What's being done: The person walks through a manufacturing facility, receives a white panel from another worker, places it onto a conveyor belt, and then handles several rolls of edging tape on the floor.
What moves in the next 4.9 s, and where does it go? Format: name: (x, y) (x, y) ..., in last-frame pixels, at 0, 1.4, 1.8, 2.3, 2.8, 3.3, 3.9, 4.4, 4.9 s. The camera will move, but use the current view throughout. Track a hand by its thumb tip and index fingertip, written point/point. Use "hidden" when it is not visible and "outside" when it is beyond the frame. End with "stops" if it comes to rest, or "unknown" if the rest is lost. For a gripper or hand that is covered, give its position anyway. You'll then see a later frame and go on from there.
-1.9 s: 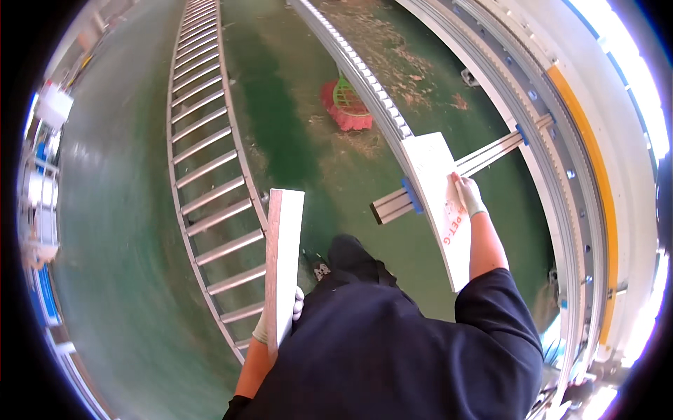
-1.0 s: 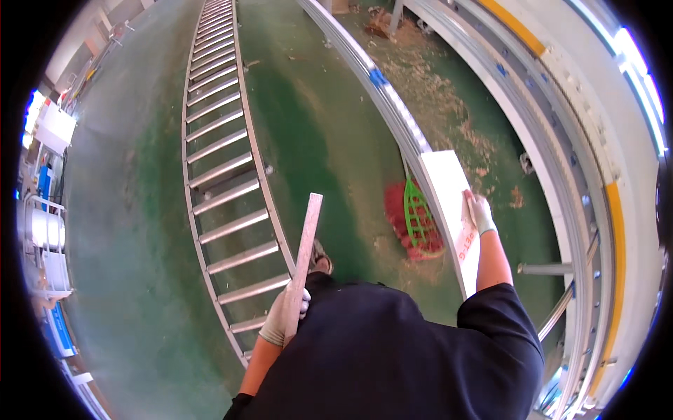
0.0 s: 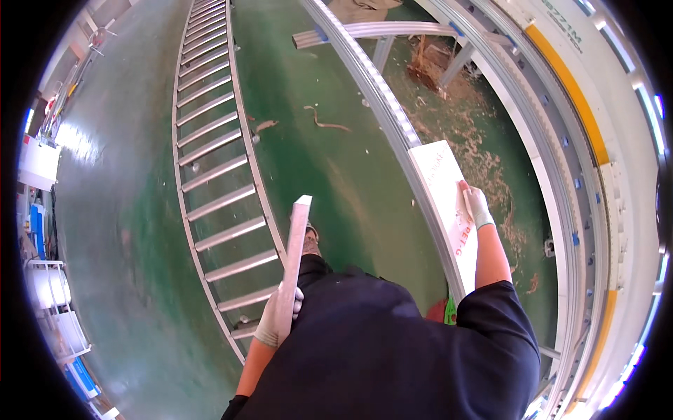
white panel with red lettering: (292, 265) outside outside outside outside outside outside stops
white panel with red lettering: (450, 210) outside outside outside outside outside outside outside outside
left hand: (284, 287)/(298, 299) (227, 1)/(230, 3) outside outside outside outside outside stops
right hand: (462, 183)/(462, 193) outside outside outside outside outside outside outside outside

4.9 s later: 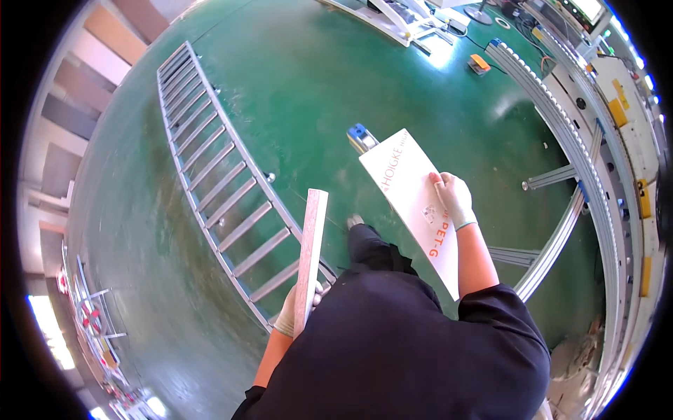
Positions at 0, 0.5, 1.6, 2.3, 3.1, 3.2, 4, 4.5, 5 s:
white panel with red lettering: (309, 257) (253, 104) outside outside outside outside outside outside outside
white panel with red lettering: (419, 205) (357, 94) (424, 30) (490, 40) (517, 28) (517, 26) outside outside (527, 9)
left hand: (306, 284)/(318, 289) (252, 123)/(262, 131) outside outside outside outside outside outside outside
right hand: (435, 174)/(439, 184) (370, 71)/(376, 86) (441, 29)/(433, 35) (500, 40)/(491, 43) (524, 27)/(520, 31) (523, 24)/(520, 29) outside outside/(522, 1) outside/(525, 4)

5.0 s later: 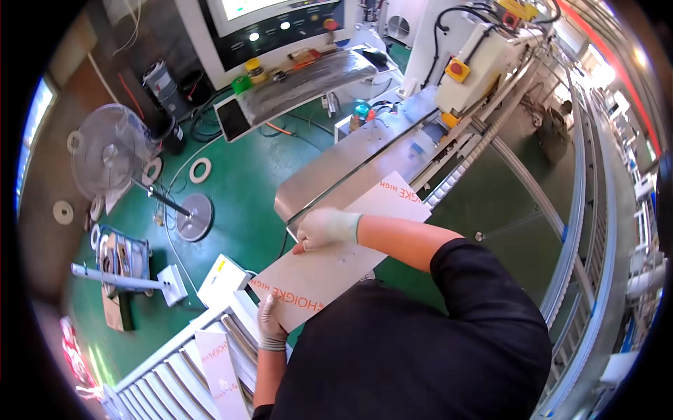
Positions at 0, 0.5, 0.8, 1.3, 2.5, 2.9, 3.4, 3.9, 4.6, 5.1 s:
white panel with red lettering: (221, 376) (221, 376) (221, 376) (221, 376) (221, 376) (221, 376) (223, 374) (234, 370) (227, 341) (321, 196)
white panel with red lettering: (339, 252) (333, 225) (349, 204) (389, 175) hidden hidden hidden hidden hidden hidden
left hand: (271, 297)/(279, 284) (270, 272)/(278, 264) (283, 243)/(286, 238) (280, 200)/(265, 194) (289, 206)/(274, 196) (255, 297)/(233, 288) (230, 369)/(213, 376) (245, 373)/(229, 381) (216, 377)/(217, 372) (239, 255)/(251, 243)
right hand: (297, 251)/(310, 245) (371, 239)/(372, 216) (378, 213)/(387, 206) (406, 177)/(417, 173) (411, 168)/(418, 161) (378, 190)/(378, 175) (310, 261)/(302, 246) (255, 313)/(258, 306) (244, 316)/(246, 309) (408, 192)/(386, 180)

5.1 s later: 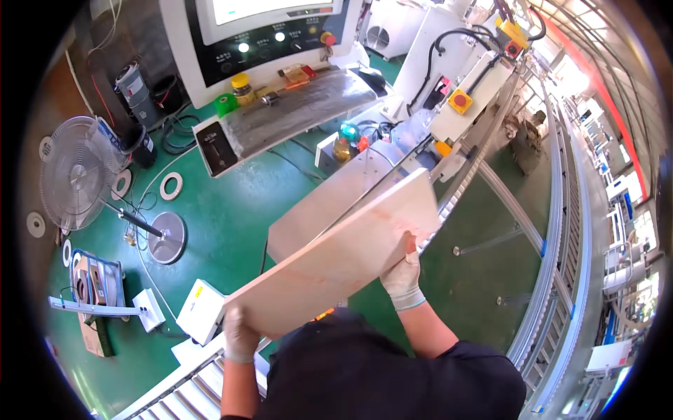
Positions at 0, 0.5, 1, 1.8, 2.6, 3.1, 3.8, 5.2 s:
white panel with red lettering: (336, 257) (373, 235) (374, 238) (365, 227) (390, 237) (404, 243) (382, 280) hidden
left hand: (239, 311)/(248, 294) (327, 278)/(330, 269) (328, 279)/(329, 287) (311, 251)/(312, 229) (309, 261)/(317, 240) (263, 236)/(274, 220) (221, 163)/(224, 164) (275, 71)/(270, 78)
right hand: (415, 240)/(391, 226) (409, 232)/(403, 228) (405, 247)/(398, 246) (388, 250)/(388, 251) (396, 247)/(392, 247) (404, 254)/(403, 261) (379, 290)/(380, 297) (306, 72)/(310, 75)

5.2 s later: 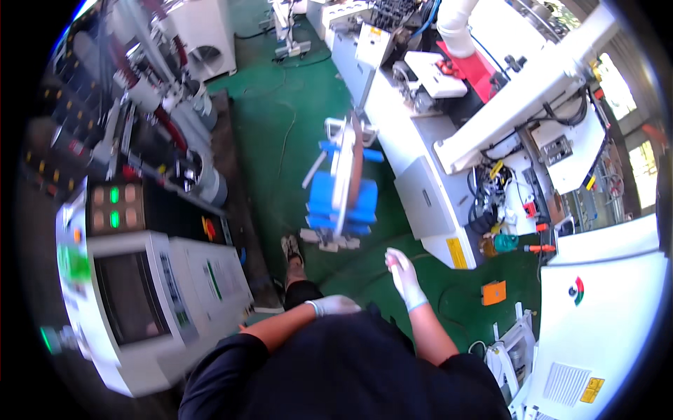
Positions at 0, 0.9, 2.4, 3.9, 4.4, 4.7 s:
left hand: (358, 310)/(353, 315) (241, 204)/(240, 214) (289, 46)/(289, 47) (279, 42)/(285, 47) (276, 92)/(279, 99) (301, 172)/(312, 186)
right hand: (391, 260)/(389, 252) (381, 217)/(382, 216) (369, 38)/(372, 41) (222, 93)/(222, 98) (238, 141)/(240, 148) (240, 207)/(240, 214)

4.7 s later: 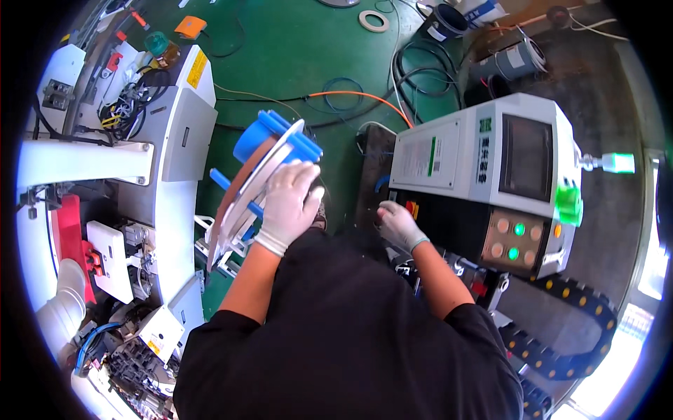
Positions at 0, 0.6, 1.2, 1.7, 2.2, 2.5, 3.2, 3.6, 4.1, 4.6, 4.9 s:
white panel with red lettering: hidden hidden hidden outside outside outside outside outside (112, 4) (95, 40) (83, 41)
left hand: (319, 194)/(314, 172) (273, 129)/(260, 122) (262, 136)/(253, 140) outside (284, 1)/(282, 5) outside outside outside outside outside outside
right hand: (380, 211)/(381, 206) (394, 95)/(393, 100) (351, 4)/(351, 9) outside outside outside outside outside (123, 3)/(116, 8) (99, 39)/(95, 45) (107, 30)/(99, 36)

